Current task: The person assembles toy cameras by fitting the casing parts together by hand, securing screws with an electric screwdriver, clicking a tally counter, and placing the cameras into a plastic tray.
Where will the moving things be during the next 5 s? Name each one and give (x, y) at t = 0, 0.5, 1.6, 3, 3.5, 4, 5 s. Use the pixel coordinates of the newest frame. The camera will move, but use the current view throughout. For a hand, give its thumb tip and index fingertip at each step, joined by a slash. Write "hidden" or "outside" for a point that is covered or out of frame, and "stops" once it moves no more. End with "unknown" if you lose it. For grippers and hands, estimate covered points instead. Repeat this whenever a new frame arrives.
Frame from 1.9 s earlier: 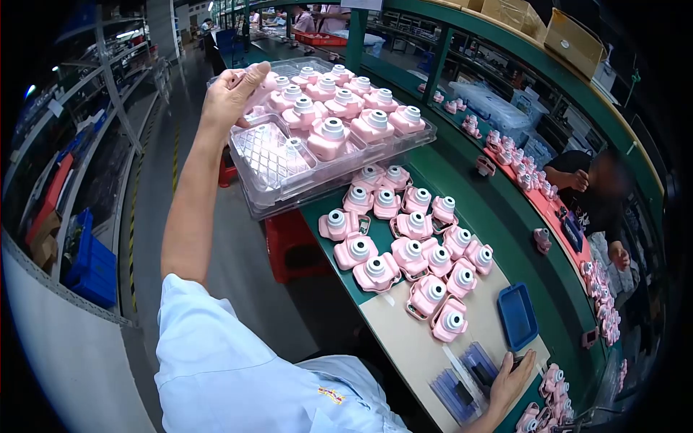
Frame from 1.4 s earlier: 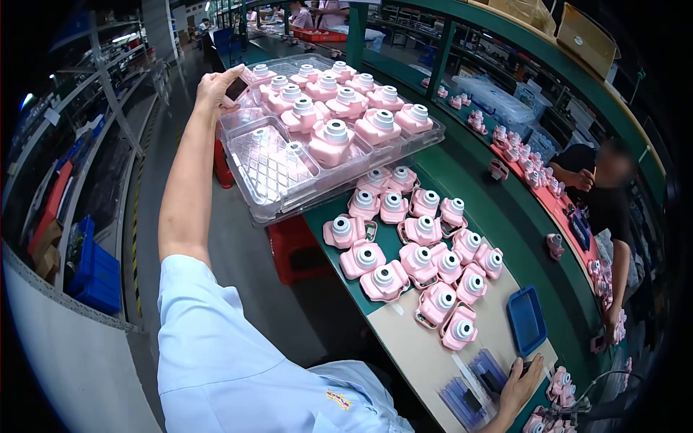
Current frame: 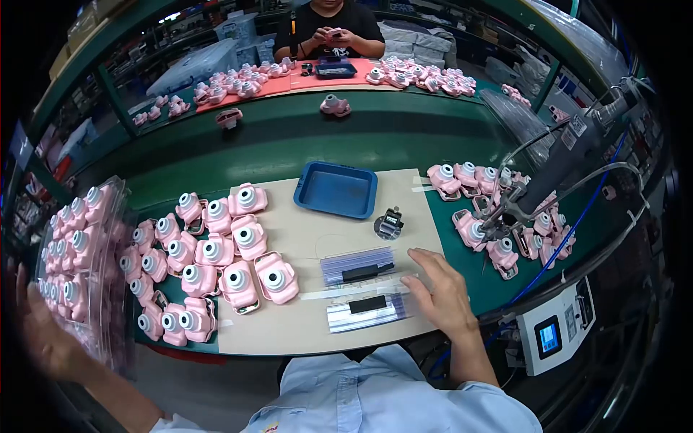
pink toy camera: (335, 106) (335, 106) (361, 110) (352, 284) (360, 290) (353, 294) (354, 306)
left hand: (38, 296)/(21, 279) (346, 137)/(338, 106) (367, 97)/(365, 106) (324, 264)/(351, 242) (354, 278)/(357, 245) (360, 282)/(357, 247) (368, 289)/(376, 262)
right hand: (407, 283)/(412, 254) (399, 299)/(410, 270) (411, 295)/(412, 278) (375, 289)/(380, 261) (395, 285)/(393, 270) (387, 292)/(386, 275) (388, 319)/(389, 299)

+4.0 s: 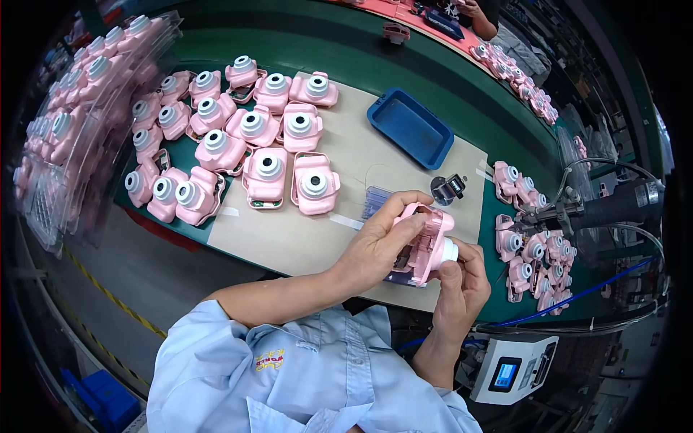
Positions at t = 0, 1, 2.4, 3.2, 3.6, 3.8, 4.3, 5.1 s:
pink toy camera: (427, 245) (427, 259) (422, 252) (432, 252) (425, 246) (425, 250) (430, 257) (440, 274)
dark grey electric screwdriver: (606, 208) (606, 208) (606, 208) (606, 208) (613, 207) (615, 198) (626, 185) (608, 154)
left hand: (420, 233)/(429, 195) (427, 244)/(446, 221) (413, 225)/(437, 220) (412, 278)/(444, 211) (412, 262)/(434, 214) (429, 239)/(442, 208) (455, 238)/(464, 226) (452, 252)/(445, 250)
right hand: (446, 258)/(446, 239) (433, 287)/(451, 267) (414, 273)/(435, 248) (559, 280)/(579, 273) (628, 204)/(624, 188) (622, 179)/(622, 167) (635, 165)/(641, 142) (638, 209)/(650, 184)

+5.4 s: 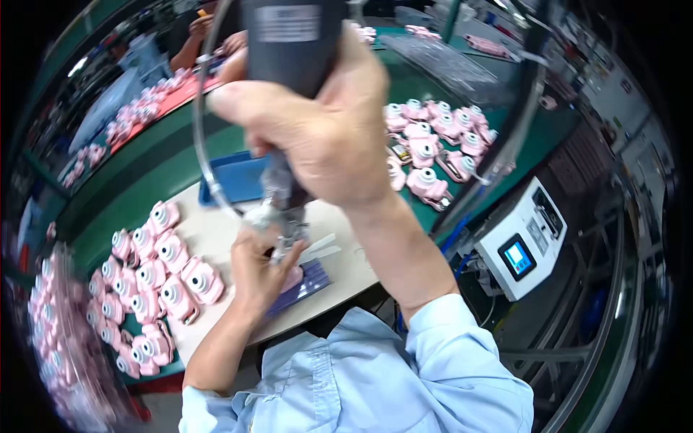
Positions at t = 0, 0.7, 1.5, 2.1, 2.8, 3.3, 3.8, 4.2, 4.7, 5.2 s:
pink toy camera: (288, 275) (279, 261) (278, 262) (280, 262) (278, 263) stops
dark grey electric screwdriver: (290, 76) (244, 128) (227, 140) (226, 137) (262, 194) (252, 197) (266, 178) (215, 223) (160, 278) (157, 286)
left hand: (297, 248)/(293, 248) (293, 288)/(270, 234) (289, 290)/(272, 236) (291, 288)/(274, 236) (289, 285)/(269, 234) (288, 285)/(270, 235) (293, 288)/(272, 234) (283, 302)/(270, 241) (274, 299)/(270, 246) (274, 297)/(271, 250)
right hand: (229, 100)/(250, 38) (230, 98)/(254, 53) (212, 112)/(232, 69) (210, 121)/(224, 78) (249, 149)/(269, 87) (238, 158)/(260, 97) (251, 154)/(273, 103) (192, 162)/(218, 80) (143, 228)/(146, 160) (149, 248)/(140, 181)

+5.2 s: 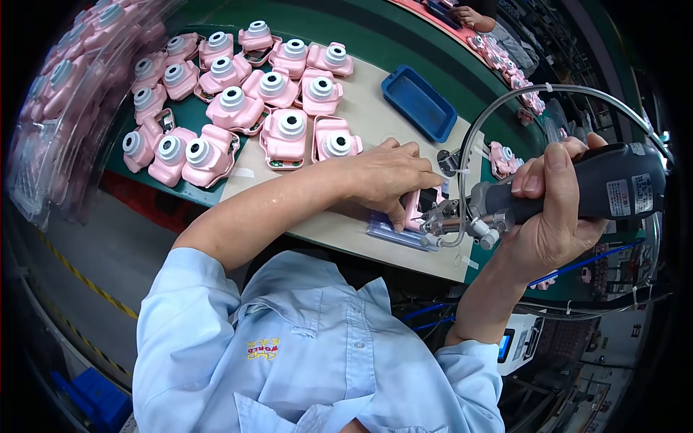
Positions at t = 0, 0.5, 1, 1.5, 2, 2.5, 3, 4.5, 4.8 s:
pink toy camera: (423, 206) (424, 205) (424, 204) (425, 203) (426, 204) (424, 206) (424, 204) (179, 42) hidden
dark grey electric screwdriver: (563, 189) (559, 175) (591, 136) (580, 125) (558, 109) (539, 94) (588, 144) hidden hidden
left hand: (394, 225)/(431, 190) (395, 221)/(433, 191) (398, 211)/(432, 187) (402, 211)/(432, 188) (403, 210)/(429, 189) (401, 206)/(425, 186) (397, 209)/(429, 181) unknown
right hand: (555, 148)/(589, 126) (553, 134)/(579, 121) (592, 95)/(606, 91) (574, 85)/(592, 81) (543, 72)/(564, 62) (509, 65)/(537, 43) (583, 111)/(598, 102) (452, 151)/(465, 141) (458, 150)/(467, 139)

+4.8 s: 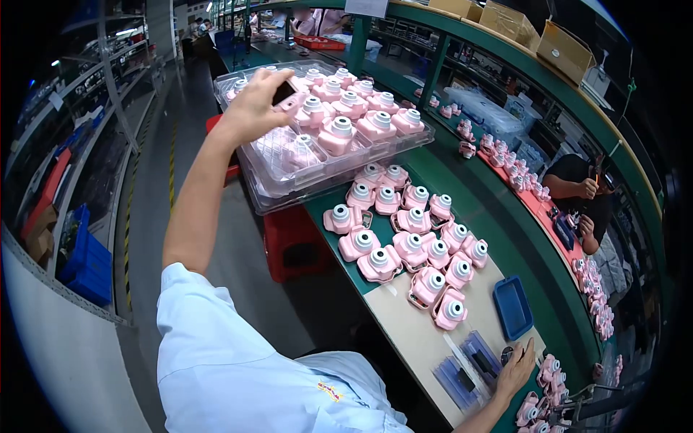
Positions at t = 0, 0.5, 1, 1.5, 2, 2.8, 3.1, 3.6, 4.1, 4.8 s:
pink toy camera: (287, 95) (262, 95) (255, 95) (257, 94) (266, 95) (250, 95) (245, 96) (258, 98) (279, 103) (279, 103)
left hand: (294, 114)/(292, 75) (270, 105)/(269, 84) (261, 81)/(247, 73) (259, 95)/(237, 87) (276, 110)/(270, 84) (249, 82)/(237, 89) (237, 85)/(231, 87) (372, 99)/(380, 68) (482, 266)/(496, 252) (470, 268)/(486, 259)

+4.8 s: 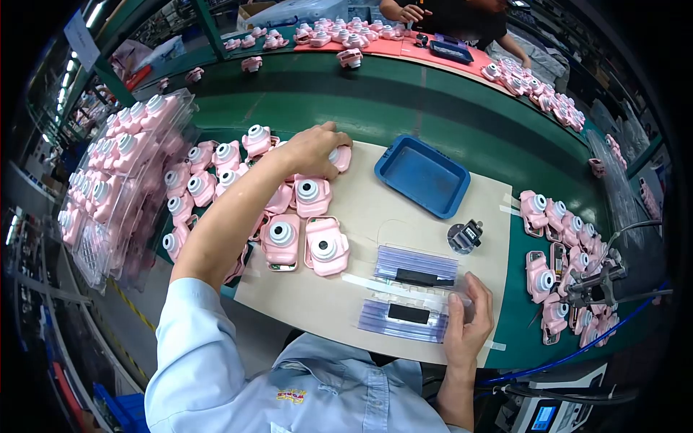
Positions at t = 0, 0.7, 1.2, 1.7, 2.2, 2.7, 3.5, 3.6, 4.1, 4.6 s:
pink toy camera: (337, 157) (365, 188) (410, 323) (403, 340) (393, 337) (401, 337) (392, 329) (392, 329) (393, 332) (390, 320)
left hand: (330, 175)/(345, 148) (373, 216)/(390, 163) (412, 354)/(433, 293) (411, 369)/(432, 313) (415, 368)/(425, 311) (425, 371)/(429, 311) (412, 360)/(421, 304) (405, 357)/(417, 303) (401, 355)/(417, 305) (382, 325)/(404, 289)

